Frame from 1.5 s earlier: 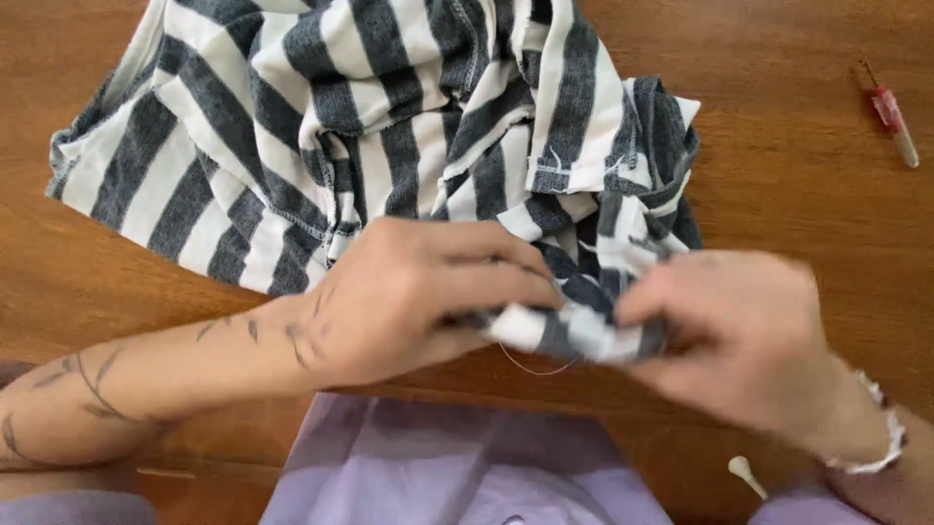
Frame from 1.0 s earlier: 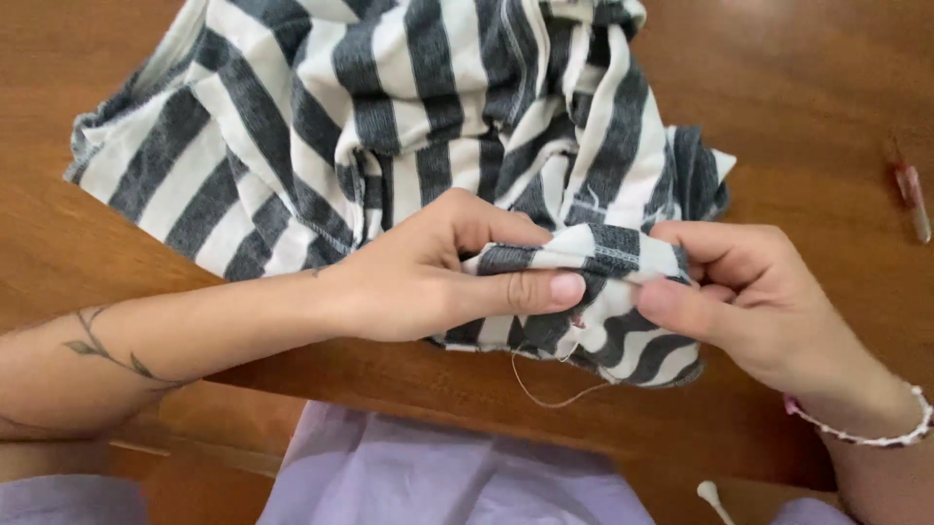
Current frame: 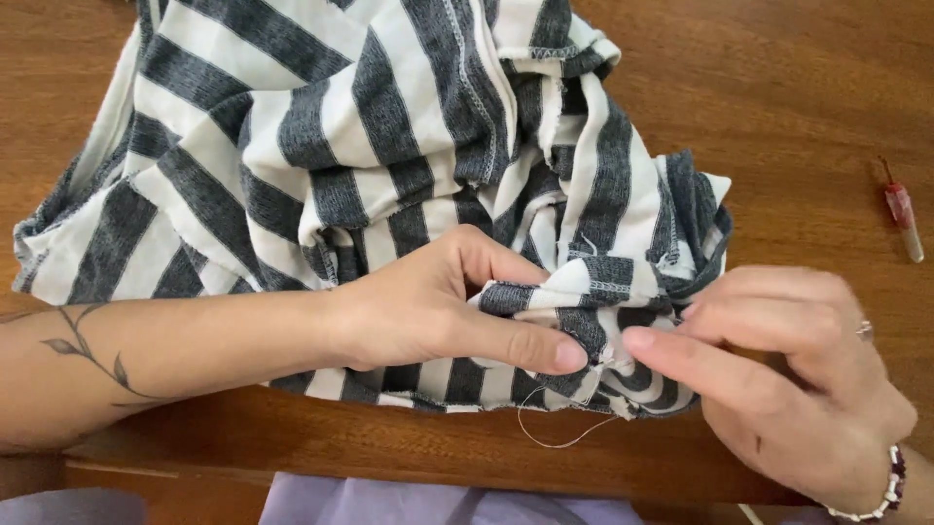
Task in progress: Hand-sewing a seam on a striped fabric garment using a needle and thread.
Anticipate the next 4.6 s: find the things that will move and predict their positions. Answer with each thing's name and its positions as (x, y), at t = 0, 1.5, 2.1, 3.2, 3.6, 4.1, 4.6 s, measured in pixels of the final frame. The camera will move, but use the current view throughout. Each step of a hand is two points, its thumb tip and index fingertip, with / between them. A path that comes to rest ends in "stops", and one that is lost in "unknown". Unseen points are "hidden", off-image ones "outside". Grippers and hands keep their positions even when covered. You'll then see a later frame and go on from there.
gray and white striped garment: (416, 182) (416, 189) (417, 191) (418, 199) (418, 201) stops
sewing needle with white thread: (619, 354) (592, 356) (610, 354) (612, 346) (604, 347) (600, 358) (591, 357)
left hand: (569, 366)/(569, 368) (571, 319)/(545, 347) (570, 321)/(558, 352) (572, 336)/(587, 342) (574, 337)/(582, 347) (572, 389)/(606, 333) (569, 376)/(581, 310)
right hand: (661, 319)/(638, 338) (631, 365)/(612, 357) (671, 348)/(630, 338) (659, 308)/(625, 325) (646, 308)/(613, 326) (626, 302)/(603, 336) (645, 319)/(599, 338)

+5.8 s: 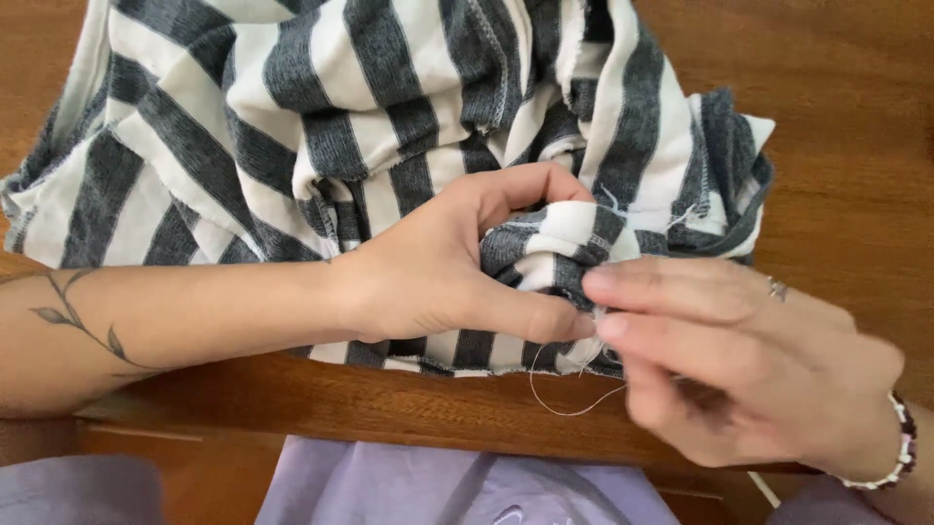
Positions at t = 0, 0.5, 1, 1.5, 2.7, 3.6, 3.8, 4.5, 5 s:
gray and white striped garment: (420, 150) (417, 131) (420, 118) (395, 127) (385, 137) (379, 135) (375, 131) (385, 136) (386, 136)
sewing needle with white thread: (598, 338) (591, 372) (612, 517) (630, 393) (566, 418) (692, 418) (689, 433) (592, 456) (563, 443)
left hand: (577, 327)/(583, 235) (610, 312)/(605, 253) (604, 272)/(605, 217) (600, 271)/(601, 215) (597, 272)/(602, 214) (587, 286)/(596, 219) (587, 285)/(586, 224) (597, 320)/(545, 271) (599, 323)/(556, 272)
right hand: (622, 336)/(601, 321) (603, 372)/(596, 357) outside (651, 431)/(688, 378) outside/(597, 482) (624, 345)/(620, 338) (634, 347)/(625, 334) (573, 457)/(576, 430) (550, 480)/(562, 478)

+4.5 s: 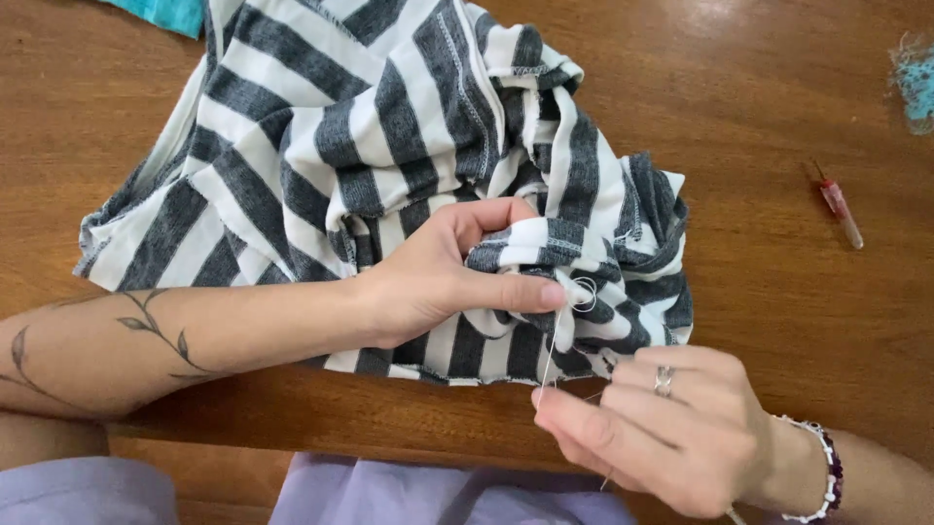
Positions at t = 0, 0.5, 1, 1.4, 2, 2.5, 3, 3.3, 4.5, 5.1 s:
sewing needle with white thread: (562, 416) (541, 415) (534, 415) (528, 414) (518, 396) (690, 353) (629, 305) (588, 357) (584, 353) (578, 352)
left hand: (557, 302)/(519, 272) (559, 306)/(527, 273) (558, 302)/(524, 272) (561, 306)/(526, 283) (562, 296)/(522, 282) (555, 342)/(556, 306) (554, 358)/(536, 316) (555, 365)/(529, 321) (556, 361)/(547, 318) (557, 353)/(543, 315)
right hand: (547, 417)/(549, 397) (531, 446)/(541, 443) (525, 451)/(537, 448) (522, 442)/(525, 433) (517, 434)/(509, 429) (737, 337)/(744, 355) (644, 297)/(637, 309) (628, 321)/(603, 334) (622, 317)/(598, 332) (618, 318)/(593, 330)

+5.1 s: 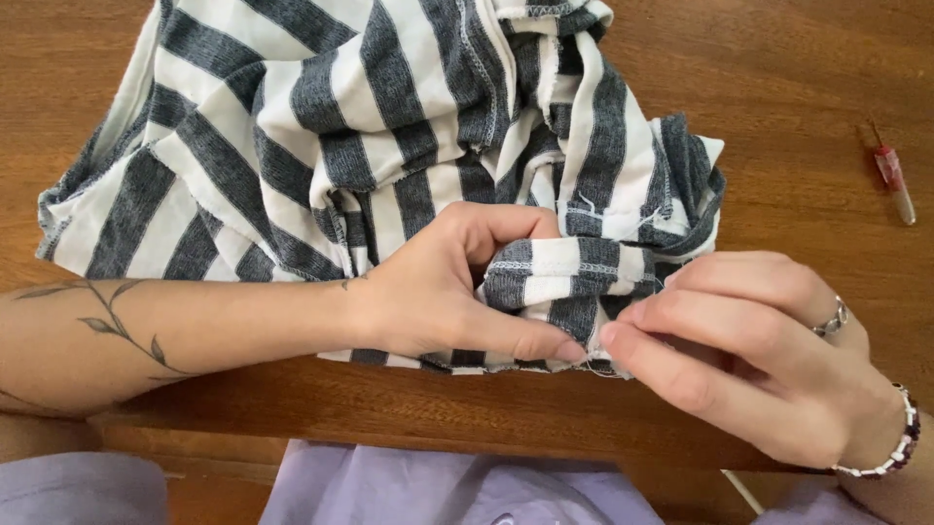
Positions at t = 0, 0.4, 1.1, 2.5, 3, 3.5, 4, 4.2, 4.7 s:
sewing needle with white thread: (595, 351) (599, 327) (594, 329) (636, 375) (600, 306) (595, 308) (553, 403) (535, 444) (591, 316)
left hand: (573, 356)/(557, 310) (571, 338)/(586, 304) (571, 338)/(582, 298) (566, 245)/(580, 204) (564, 251)/(581, 208) (564, 259)/(568, 220) (565, 256)/(562, 219) (562, 258)/(563, 221) (573, 290)/(555, 254)
right hand: (645, 313)/(614, 327) (635, 290)/(611, 303) (647, 280)/(604, 306) (609, 509)/(640, 521) (582, 330)/(627, 318) (603, 309)/(608, 329) (559, 469)/(579, 461) (559, 481)/(588, 474) (576, 324)/(605, 310)

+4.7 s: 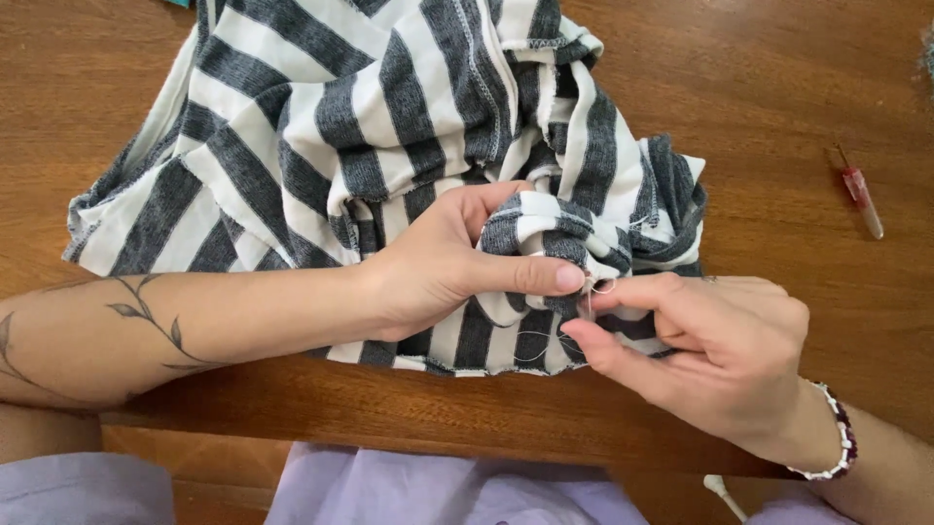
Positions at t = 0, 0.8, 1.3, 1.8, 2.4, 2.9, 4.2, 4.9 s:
gray and white striped garment: (416, 160) (419, 161) (418, 162) (416, 161) (423, 162) (426, 159) (434, 166) (433, 167)
sewing needle with white thread: (590, 314) (608, 404) (578, 411) (550, 367) (667, 441) (708, 279) (611, 324) (611, 324)
left hand: (574, 284)/(556, 253) (573, 287)/(543, 261) (578, 319)/(552, 261) (571, 317)/(532, 256) (584, 331)/(564, 270) (576, 317)/(560, 252) (582, 334)/(566, 267) (582, 331)/(565, 270)
right hand: (576, 321)/(602, 308) (570, 365)/(577, 353) (552, 371)/(562, 363) (555, 363)/(554, 381) (652, 389)/(660, 389) (737, 282)/(761, 217) (641, 266)/(623, 292) (650, 265)/(616, 305)

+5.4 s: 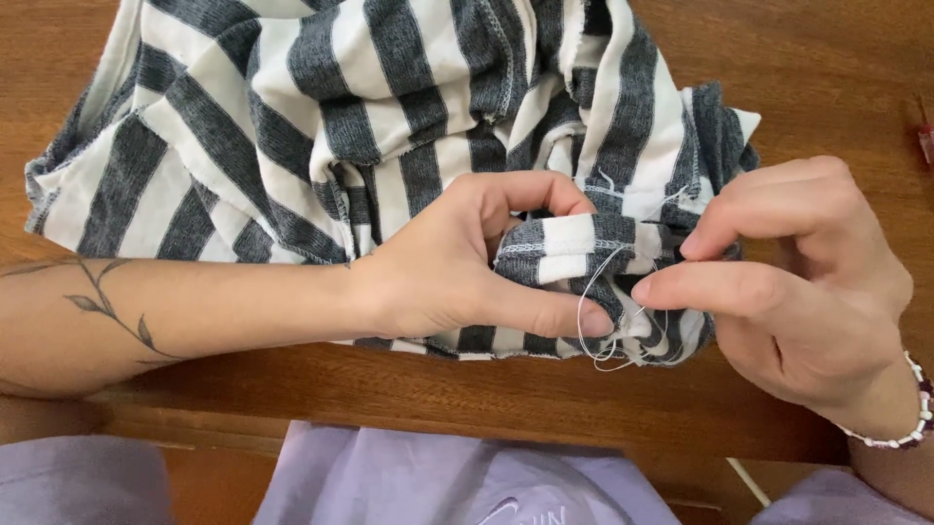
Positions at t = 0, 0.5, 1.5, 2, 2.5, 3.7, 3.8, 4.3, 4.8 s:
sewing needle with white thread: (633, 314) (618, 316) (611, 325) (608, 332) (621, 322) (604, 428) (590, 429) (608, 308) (609, 328)
left hand: (600, 330)/(587, 269) (601, 330)/(588, 270) (600, 328)/(567, 257) (593, 300)/(567, 240) (592, 274)/(556, 229) (585, 257)/(552, 220) (583, 255)/(555, 218) (589, 286)/(552, 244) (586, 268)/(550, 234)
right hand: (685, 243)/(641, 290) (673, 251)/(624, 297) (664, 263)/(622, 295) (617, 358)/(614, 373) (669, 454)/(651, 446) (620, 524)/(665, 507) (608, 515)/(651, 485) (599, 310)/(625, 304) (617, 337)/(624, 353)

